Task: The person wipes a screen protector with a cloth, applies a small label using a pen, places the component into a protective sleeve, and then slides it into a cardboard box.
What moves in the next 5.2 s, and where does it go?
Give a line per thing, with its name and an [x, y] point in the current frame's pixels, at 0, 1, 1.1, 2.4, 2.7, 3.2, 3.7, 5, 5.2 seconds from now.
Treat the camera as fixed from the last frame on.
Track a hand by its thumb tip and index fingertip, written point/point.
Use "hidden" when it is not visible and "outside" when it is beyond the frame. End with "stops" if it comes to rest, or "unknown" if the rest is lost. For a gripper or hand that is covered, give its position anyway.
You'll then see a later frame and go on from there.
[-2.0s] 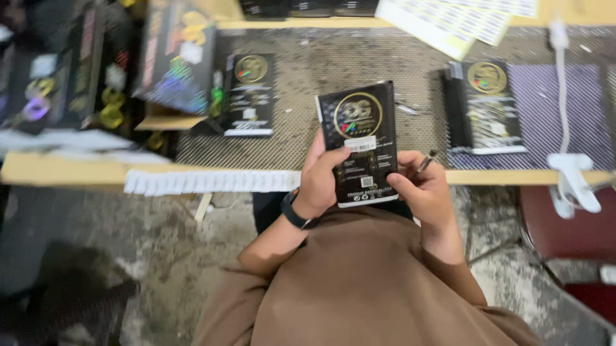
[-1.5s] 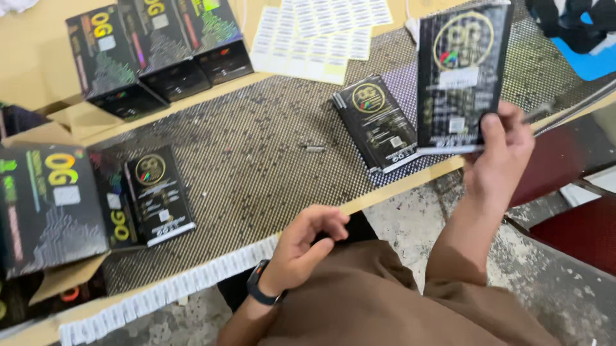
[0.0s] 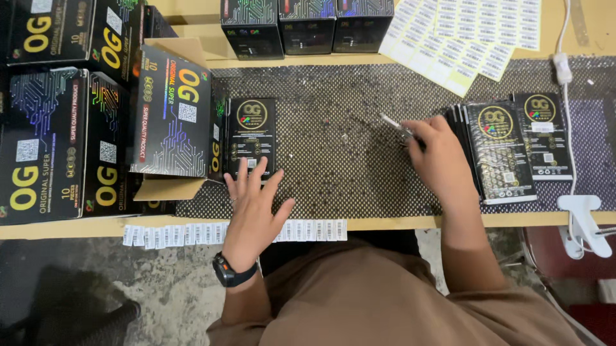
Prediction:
black pen: [404, 131] [422, 119] [423, 114] [438, 150] stops
black OG sleeve: [252, 136] [282, 155] [283, 156] [357, 261] [363, 270] [317, 220] [263, 280] stops
phone screen with orange flex cable: hidden hidden hidden hidden hidden [441, 199] [413, 257] [334, 152] [337, 158]
left hand: [294, 204]/[281, 179] [282, 198]/[275, 173] [282, 199]/[275, 172] [329, 267]/[346, 245] [330, 269]/[351, 254] [311, 229]/[301, 199] [373, 281]/[403, 255] [340, 246]/[326, 165] [340, 251]/[361, 171]
right hand: [410, 150]/[403, 132] [421, 150]/[429, 122] [410, 159]/[415, 139] [404, 236]/[399, 230] [387, 260]/[383, 255] [476, 235]/[460, 197] [427, 219]/[432, 228] [354, 236]/[348, 232] [367, 236]/[360, 247]

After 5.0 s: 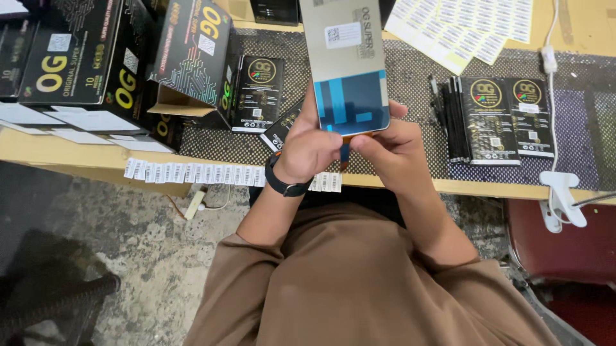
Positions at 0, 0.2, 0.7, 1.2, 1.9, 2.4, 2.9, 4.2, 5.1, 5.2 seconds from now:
phone screen with orange flex cable: [346, 53] [350, 48] [365, 45] [354, 35] [327, 48] [353, 74] [351, 78] [349, 64] [348, 101] [357, 111]
left hand: [343, 141]/[337, 71] [346, 121]/[369, 67] [361, 116]/[354, 54] [346, 105]/[362, 44] [333, 112]/[341, 60] [358, 162]/[345, 94] [365, 171]/[351, 107] [364, 131]/[340, 79] [353, 169]/[365, 97] [359, 177]/[370, 94]
right hand: [356, 144]/[350, 145] [368, 139]/[360, 153] [354, 141]/[355, 146] [356, 146]/[355, 146] [359, 194]/[362, 173] [366, 180]/[376, 166] [373, 188]/[383, 180] [348, 149]/[415, 84] [349, 180]/[346, 161] [358, 174]/[355, 163]

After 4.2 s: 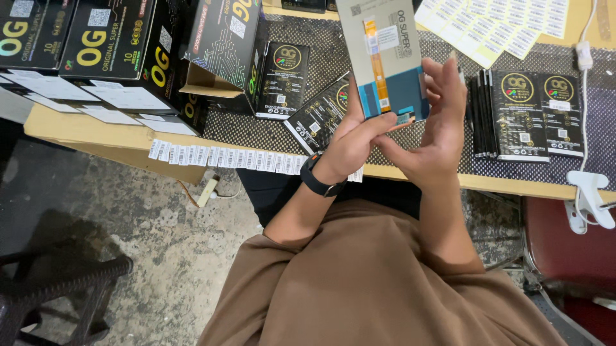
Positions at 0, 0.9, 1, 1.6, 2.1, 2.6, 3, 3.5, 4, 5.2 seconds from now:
phone screen with orange flex cable: [384, 48] [383, 85] [392, 95] [429, 147] [443, 141] [417, 95] [433, 98] [419, 104] [410, 125] [430, 124]
left hand: [393, 118]/[370, 65] [383, 155]/[398, 83] [388, 163]/[404, 80] [396, 198]/[408, 133] [405, 195]/[425, 122] [393, 151]/[400, 88] [412, 178]/[442, 134] [420, 181]/[438, 176] [423, 177]/[428, 176] [384, 171]/[402, 155]
right hand: [378, 135]/[456, 68] [380, 165]/[378, 146] [390, 159]/[386, 148] [473, 128]/[469, 113] [509, 118]/[458, 72] [444, 89]/[466, 50] [440, 88]/[427, 63] [426, 99]/[406, 65] [410, 136]/[401, 78] [421, 116]/[435, 96]

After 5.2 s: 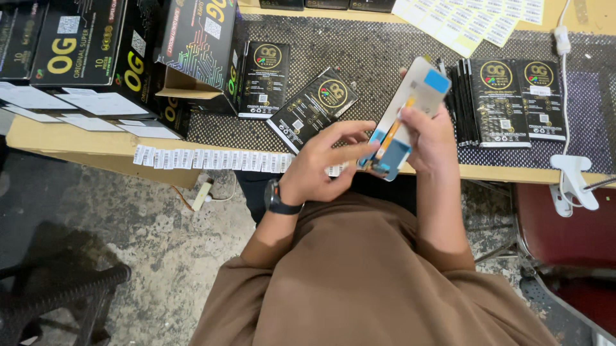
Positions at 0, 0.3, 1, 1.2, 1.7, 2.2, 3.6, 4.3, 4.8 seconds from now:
phone screen with orange flex cable: [406, 119] [408, 118] [390, 89] [391, 89] [370, 79] [393, 119] [399, 129] [392, 125] [394, 124]
clear printed protective film: hidden hidden [390, 89] [382, 98] [377, 171] [385, 194] [367, 204] [363, 205] [394, 125]
left hand: [360, 169]/[377, 152] [365, 165]/[371, 166] [360, 151]/[364, 142] [370, 154]/[367, 154] [345, 152]/[341, 143] [326, 166]/[335, 140] [313, 153]/[299, 106] [309, 156]/[296, 108] [325, 148]/[317, 101]
right hand: [399, 111]/[412, 91] [452, 104]/[425, 73] [452, 66]/[448, 68] [407, 92]/[403, 105] [421, 207]/[431, 207] [462, 197]/[455, 195] [445, 223]/[442, 216] [443, 222]/[440, 215] [477, 151]/[474, 138]

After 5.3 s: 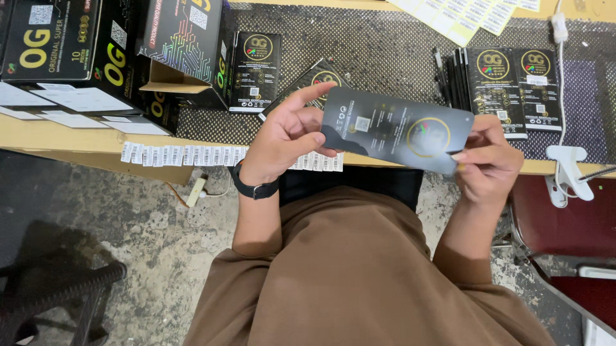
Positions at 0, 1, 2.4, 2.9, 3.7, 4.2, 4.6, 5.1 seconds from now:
phone screen with orange flex cable: [397, 129] [446, 63] [399, 110] [401, 57] [368, 64] [396, 72] [392, 74] [400, 79]
clear printed protective film: [395, 131] [445, 49] [412, 114] [401, 57] [368, 64] [396, 72] [392, 74] [400, 79]
left hand: [327, 142]/[333, 90] [350, 67]/[363, 52] [343, 104]/[356, 101] [364, 117]/[357, 95] [360, 133]/[348, 120] [373, 142]/[361, 123] [370, 143]/[358, 124] [374, 148]/[362, 129]
right hand: [459, 168]/[460, 162] [577, 34]/[569, 22] [521, 148]/[505, 137] [371, 167]/[374, 99] [377, 145]/[368, 109] [385, 127]/[389, 107] [388, 116]/[394, 102] [415, 109]/[393, 105]

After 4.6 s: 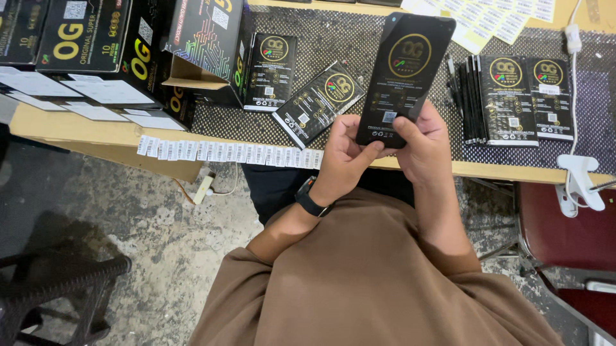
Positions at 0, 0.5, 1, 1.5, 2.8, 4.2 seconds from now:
phone screen with orange flex cable: [405, 81] [413, 85] [415, 86] [416, 88] [334, 81] [385, 107]
clear printed protective film: [405, 81] [413, 85] [415, 86] [416, 88] hidden hidden
left hand: [381, 147]/[370, 128] [384, 152]/[373, 134] [385, 151]/[374, 133] [385, 152]/[375, 135] [345, 150]/[337, 99] [356, 170]/[365, 123]
right hand: [399, 121]/[405, 108] [426, 115]/[404, 111] [423, 112]/[410, 107] [446, 104]/[409, 100] [348, 194]/[340, 186] [374, 133]/[397, 112]

